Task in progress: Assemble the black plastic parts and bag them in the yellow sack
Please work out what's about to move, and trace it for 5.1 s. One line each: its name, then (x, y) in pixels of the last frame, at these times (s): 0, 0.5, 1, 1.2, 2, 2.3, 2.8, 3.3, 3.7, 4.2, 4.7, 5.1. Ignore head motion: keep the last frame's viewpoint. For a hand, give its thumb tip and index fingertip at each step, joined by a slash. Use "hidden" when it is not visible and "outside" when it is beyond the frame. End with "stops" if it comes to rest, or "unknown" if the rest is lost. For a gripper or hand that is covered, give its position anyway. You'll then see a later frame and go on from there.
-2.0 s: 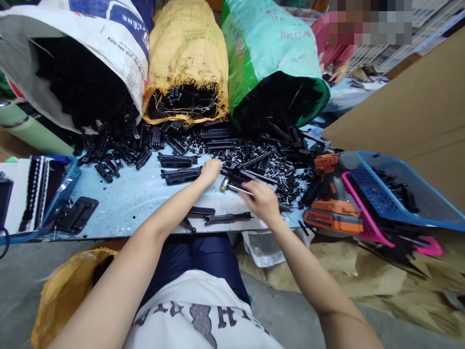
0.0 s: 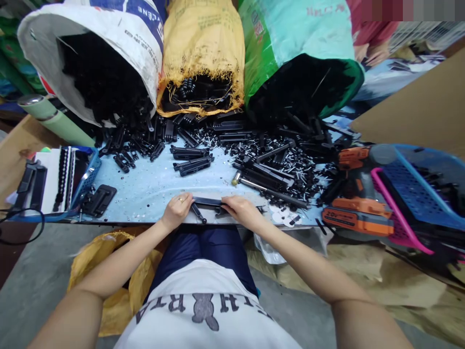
black plastic hinged cover: (207, 202) (216, 199) (235, 253) (208, 192) (189, 171) stops
black plastic forked lever: (231, 211) (233, 207) (239, 259) (210, 196) hidden hidden hidden hidden hidden hidden hidden hidden
black plastic hinged cover: hidden hidden hidden hidden (212, 199) (205, 192) (211, 193) (205, 196) (206, 210) (204, 201) (197, 204) (193, 208)
short black plastic link: hidden hidden hidden hidden hidden (180, 178) (194, 187) (195, 186) hidden hidden hidden hidden
left hand: (191, 202)/(194, 198) (217, 208)/(212, 197) (215, 257)/(229, 237) (217, 208)/(215, 189) (154, 152)/(157, 150) (181, 179)/(182, 174) (194, 190)/(197, 179) (193, 187)/(198, 177) (198, 207)/(213, 196) (195, 202)/(203, 194) (212, 206)/(216, 198) (216, 217)/(213, 201)
right hand: (223, 207)/(220, 204) (230, 213)/(233, 201) (242, 222)/(213, 210) (211, 163)/(209, 157) (219, 205)/(217, 198) (201, 196)/(197, 185) (206, 189)/(200, 174) (199, 196)/(199, 177) (261, 155)/(257, 146) (277, 153)/(270, 151) (227, 219)/(231, 214) (225, 213)/(228, 209)

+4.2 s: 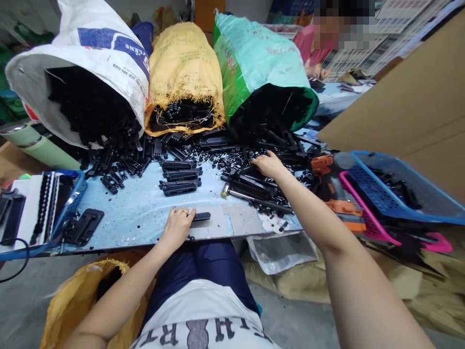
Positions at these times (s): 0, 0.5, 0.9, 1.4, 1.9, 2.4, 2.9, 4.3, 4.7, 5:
black plastic hinged cover: (196, 217) (189, 221) (185, 225) (193, 221) (200, 221) (200, 221) (200, 221) (200, 222) (197, 222) (201, 222)
black plastic forked lever: hidden (216, 231) (215, 225) (221, 229) (230, 228) stops
left hand: (187, 219)/(194, 211) (204, 222)/(207, 213) (209, 233)/(204, 217) (219, 234)/(216, 213) (217, 173)/(219, 175) (180, 211)/(181, 207) (176, 219)/(178, 215) (179, 227)/(184, 222) (179, 225)/(183, 220) (214, 239)/(212, 218)
right hand: (259, 166)/(253, 165) (219, 234)/(223, 228) (217, 228)/(219, 223) (222, 233)/(225, 227) (243, 190)/(240, 189) (231, 164)/(230, 160) (233, 167)/(232, 164) (218, 216)/(219, 218) (215, 226)/(211, 227) (218, 235)/(213, 221)

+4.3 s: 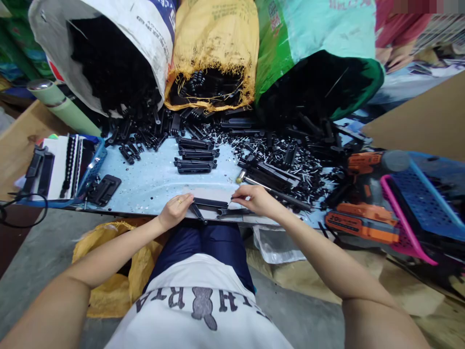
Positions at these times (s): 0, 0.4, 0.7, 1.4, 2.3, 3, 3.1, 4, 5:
black plastic hinged cover: (210, 203) (207, 202) (210, 203) (205, 196) (208, 197) (204, 253) (208, 269) (190, 175) (189, 174)
black plastic forked lever: (238, 211) (238, 211) (241, 212) (242, 205) (238, 205) (228, 258) (226, 279) hidden hidden
left hand: (190, 204)/(196, 199) (191, 202)/(195, 197) (223, 220)/(224, 200) (198, 204)/(194, 209) (199, 207)/(198, 200) (199, 231)/(199, 239) (187, 246)/(202, 254) (193, 164)/(189, 156) (133, 157)/(125, 155)
right hand: (231, 199)/(232, 201) (226, 208)/(222, 209) (227, 217)/(224, 203) (191, 199)/(186, 187) (221, 213)/(220, 196) (239, 257)/(233, 246) (236, 261)/(216, 252) (258, 178)/(260, 180) (213, 200)/(219, 189)

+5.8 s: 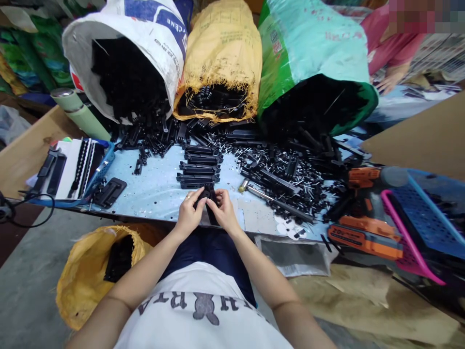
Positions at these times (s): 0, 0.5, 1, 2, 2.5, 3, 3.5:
black plastic hinged cover: (211, 202) (220, 208) (219, 203) (221, 199) (221, 196) (220, 200) hidden
short black plastic link: (203, 195) (206, 199) (207, 198) (213, 197) (214, 193) hidden hidden
left hand: (204, 199)/(205, 188) (208, 202)/(211, 192) (207, 202)/(212, 193) (211, 204)/(216, 188) (210, 198)/(215, 182) (210, 193)/(221, 181) unknown
right hand: (208, 199)/(210, 193) (220, 191)/(211, 184) (213, 196)/(208, 186) (219, 200)/(220, 180) (221, 200)/(221, 176) (217, 198)/(219, 174) (168, 233)/(159, 220)

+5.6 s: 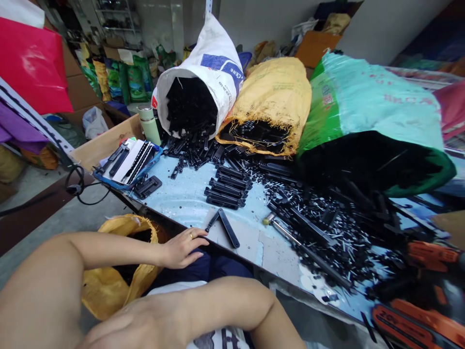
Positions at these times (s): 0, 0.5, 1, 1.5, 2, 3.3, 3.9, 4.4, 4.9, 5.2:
black plastic hinged cover: (228, 228) (228, 228) (228, 228) (231, 225) (224, 224) (237, 230) (237, 230) (238, 231) (240, 234) (236, 233)
short black plastic link: (212, 222) (212, 222) (212, 222) (212, 222) (212, 222) (212, 222) (212, 222) (223, 235) hidden hidden
black plastic forked lever: hidden hidden hidden hidden (250, 247) (266, 252) (266, 252) (266, 252) (266, 252) (262, 249)
left hand: (200, 254)/(209, 246) (200, 254)/(210, 247) (213, 237)/(218, 231) (232, 227)/(235, 223) (243, 242)/(244, 228) (271, 200)/(272, 201) (225, 210)/(226, 210) (225, 222)/(228, 219) (243, 247)/(250, 232) (247, 249)/(253, 233)

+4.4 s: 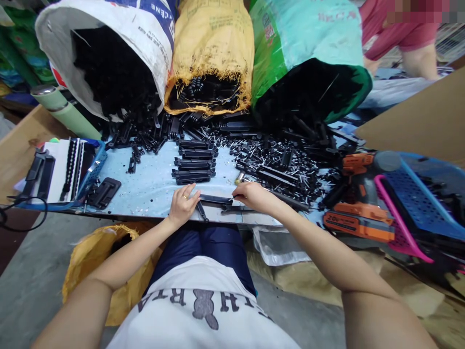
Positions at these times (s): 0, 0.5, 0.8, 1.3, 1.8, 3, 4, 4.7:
orange cordless drill: (363, 194) (363, 194) (363, 194) (363, 194) (363, 194) hidden (205, 119) (189, 142)
black plastic hinged cover: (215, 201) (218, 203) (214, 203) (220, 224) (232, 244) (190, 202) stops
black plastic forked lever: (241, 208) (241, 208) (240, 208) (240, 230) (242, 250) hidden hidden hidden
left hand: (199, 199)/(202, 194) (222, 214)/(225, 198) (226, 215)/(228, 198) (223, 223)/(213, 218) (223, 265)/(230, 217) (217, 164)/(204, 156) (220, 176)/(212, 159) (214, 192)/(200, 174)
right hand: (236, 198)/(233, 201) (234, 204)/(228, 201) (235, 213)/(230, 201) (242, 237)/(253, 225) (226, 211)/(225, 197) unknown

